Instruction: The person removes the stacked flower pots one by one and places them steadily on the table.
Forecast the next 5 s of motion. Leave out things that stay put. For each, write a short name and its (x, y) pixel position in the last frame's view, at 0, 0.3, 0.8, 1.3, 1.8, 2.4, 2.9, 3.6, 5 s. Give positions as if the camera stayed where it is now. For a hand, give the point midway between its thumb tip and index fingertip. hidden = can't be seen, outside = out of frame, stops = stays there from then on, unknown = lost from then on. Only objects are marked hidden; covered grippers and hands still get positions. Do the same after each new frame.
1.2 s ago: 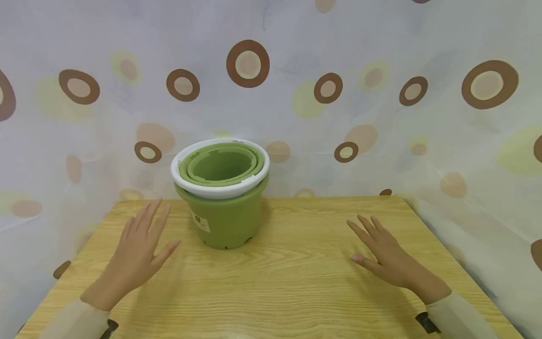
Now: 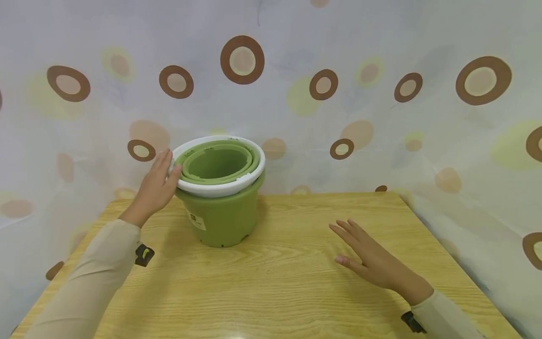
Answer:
right hand: (336, 239) (336, 239) (334, 238) (314, 217) (268, 192) (241, 169) (230, 178) stops

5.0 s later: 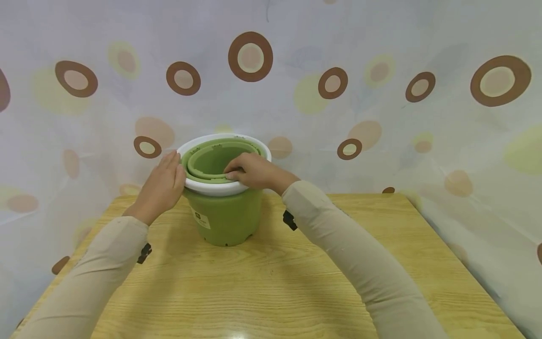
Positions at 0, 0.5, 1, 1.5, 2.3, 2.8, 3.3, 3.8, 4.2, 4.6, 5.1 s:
small green flower pot: (223, 163) (222, 162) (223, 161) (223, 158) (222, 157) (222, 145) (230, 132) (240, 122) (259, 119) (280, 116) (295, 120)
right hand: (233, 176) (232, 176) (237, 172) (236, 173) (237, 170) (243, 151) (254, 136) (264, 128) (281, 125) (300, 124) (313, 126)

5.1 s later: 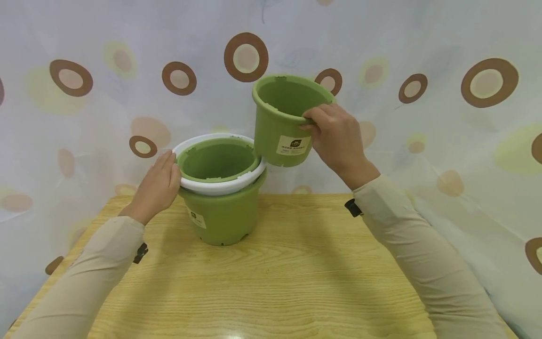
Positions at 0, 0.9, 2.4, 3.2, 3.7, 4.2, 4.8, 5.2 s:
small green flower pot: (290, 121) (302, 132) (300, 180) (296, 193) (294, 199) stops
right hand: (307, 126) (318, 135) (314, 184) (309, 198) (308, 202) stops

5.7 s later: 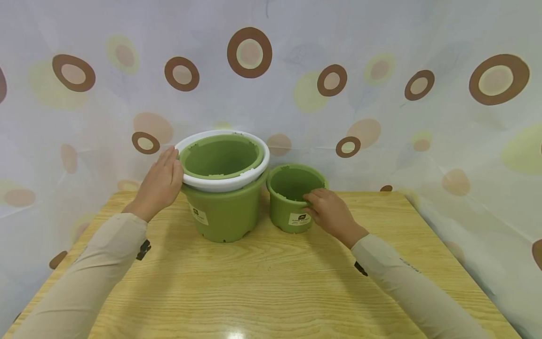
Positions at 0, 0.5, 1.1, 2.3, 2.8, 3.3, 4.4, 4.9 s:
right hand: (308, 204) (304, 195) (300, 181) (265, 169) (251, 167) (238, 170) (233, 181) (233, 182)

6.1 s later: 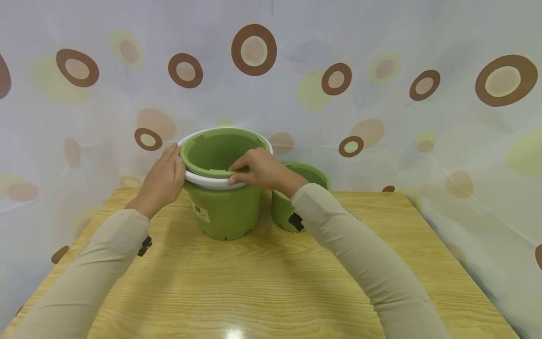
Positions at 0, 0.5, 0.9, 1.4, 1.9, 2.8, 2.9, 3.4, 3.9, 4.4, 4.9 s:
medium green flower pot: (224, 154) (224, 154) (224, 154) (223, 154) (223, 153) (222, 151) (223, 150) (222, 147) (222, 145) (220, 141) (220, 136)
right hand: (236, 180) (236, 179) (237, 175) (238, 172) (237, 169) (238, 163) (237, 163) (238, 160) (239, 156) (239, 152) (240, 146)

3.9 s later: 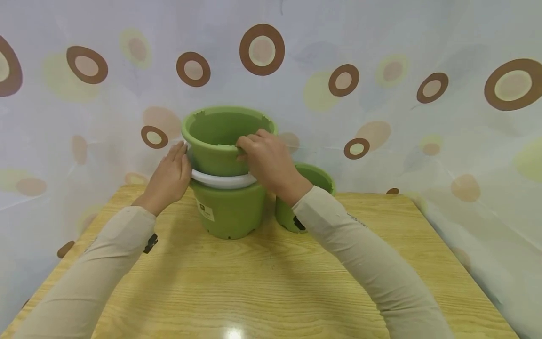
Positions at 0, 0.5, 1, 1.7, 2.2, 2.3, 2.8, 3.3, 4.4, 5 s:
medium green flower pot: (229, 144) (227, 140) (227, 135) (229, 128) (231, 122) (232, 121) (235, 113) (238, 110) (242, 124) (242, 151)
right hand: (245, 156) (245, 151) (247, 146) (251, 136) (255, 127) (256, 126) (260, 118) (265, 117) (281, 139) (293, 159)

